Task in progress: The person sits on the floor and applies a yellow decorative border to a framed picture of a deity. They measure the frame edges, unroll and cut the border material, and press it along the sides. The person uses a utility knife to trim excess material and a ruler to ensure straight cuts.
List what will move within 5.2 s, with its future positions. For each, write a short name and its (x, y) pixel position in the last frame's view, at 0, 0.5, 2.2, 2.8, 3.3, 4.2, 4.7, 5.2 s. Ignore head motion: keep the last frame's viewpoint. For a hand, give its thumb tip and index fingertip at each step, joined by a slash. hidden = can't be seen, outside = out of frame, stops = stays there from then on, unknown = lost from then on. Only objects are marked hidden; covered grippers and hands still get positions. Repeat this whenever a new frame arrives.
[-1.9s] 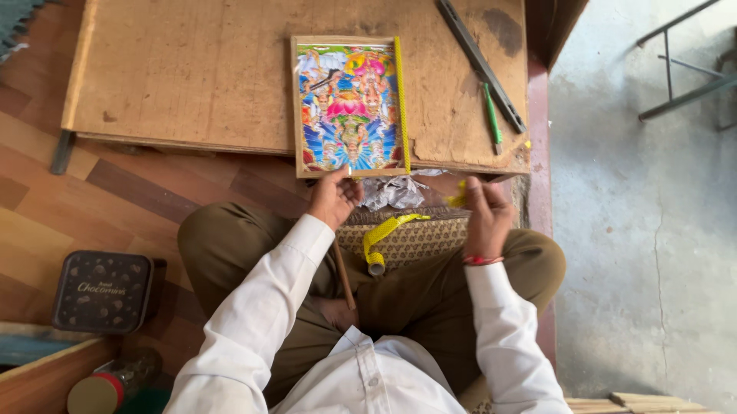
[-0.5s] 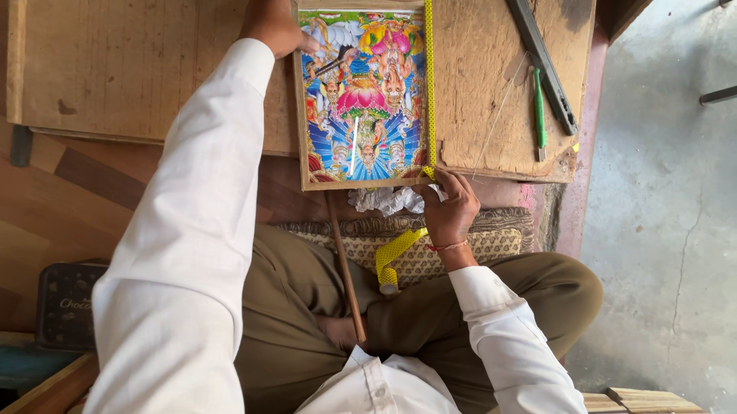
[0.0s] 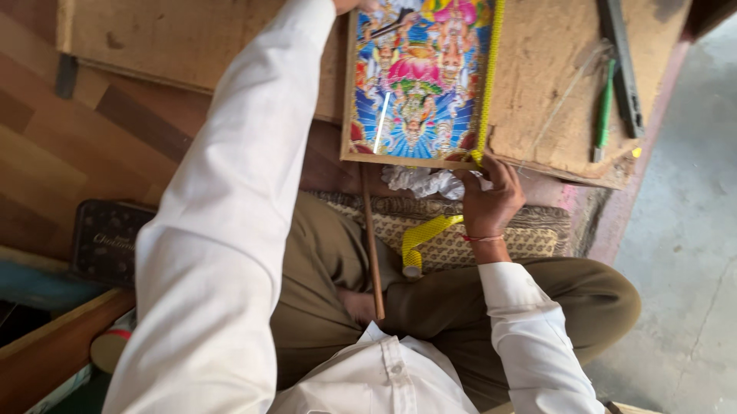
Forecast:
wood-framed deity picture: (419, 71) (418, 70) (419, 66) (418, 62) (372, 57) (378, 57) (378, 64) (369, 68)
small yellow border scrap: (476, 159) (470, 162) (496, 149) (514, 95) (350, 148) (485, 65) (549, 96) (655, 166)
right hand: (460, 172)/(480, 154) (464, 170)/(478, 157) (464, 163)/(486, 151) (503, 92)/(505, 100) (346, 155)/(339, 147) (506, 55)/(501, 53) (569, 84)/(578, 68) (673, 160)/(676, 157)

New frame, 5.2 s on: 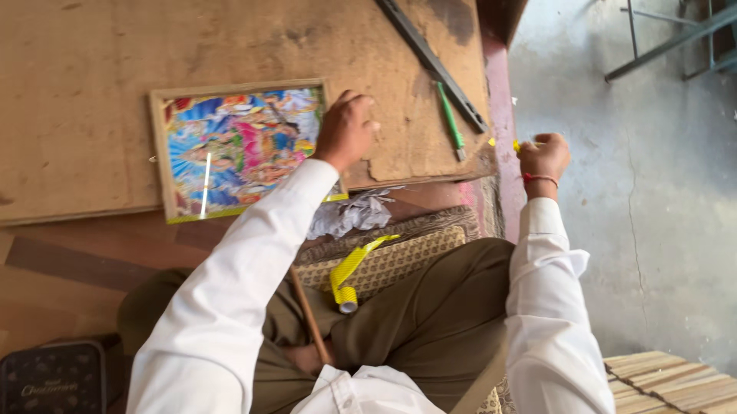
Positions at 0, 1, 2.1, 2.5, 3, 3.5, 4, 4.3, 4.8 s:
long dark metal ruler: (426, 58) (426, 54) (432, 193) (313, 155) (329, 139) (327, 135) (330, 144) stops
green utility knife: (450, 120) (450, 120) (450, 120) (450, 120) (450, 120) (450, 120) (450, 120) (458, 120) (421, 168)
left hand: (377, 124)/(374, 101) (482, 106)/(490, 103) (386, 249)/(382, 233) (296, 129)/(282, 101) (339, 177)/(330, 100) (334, 180)/(321, 101) stops
right hand: (526, 137)/(528, 134) (515, 117)/(518, 122) (499, 119)/(494, 113) (385, 226)/(381, 210) (345, 214)/(346, 202) (342, 214)/(339, 204) (430, 142)/(437, 137) (451, 127)/(463, 127) (401, 165)/(400, 163)

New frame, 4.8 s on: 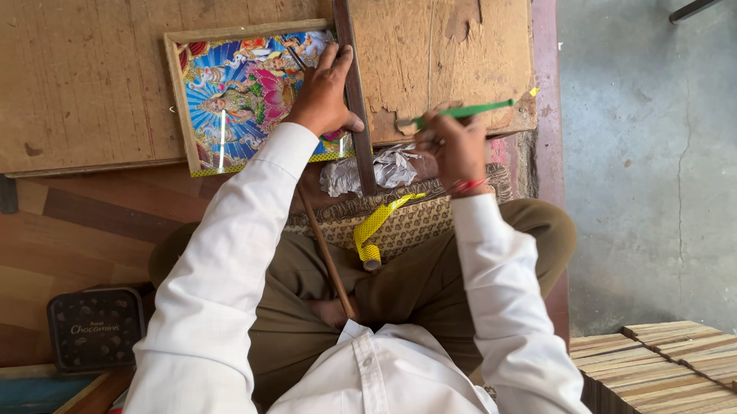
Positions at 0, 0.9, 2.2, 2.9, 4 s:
wood-framed deity picture: (261, 98) (261, 98) (261, 98) (261, 98) (274, 90)
long dark metal ruler: (356, 92) (360, 89) (362, 94) (359, 86) (422, 46)
green utility knife: (457, 114) (381, 136) hidden (384, 162) (384, 61)
left hand: (361, 132)/(348, 42) (367, 131)/(351, 45) (366, 134)/(352, 47) (367, 127)/(350, 39) (240, 114)/(187, 100)
right hand: (433, 113)/(432, 111) (377, 128)/(374, 115) unknown

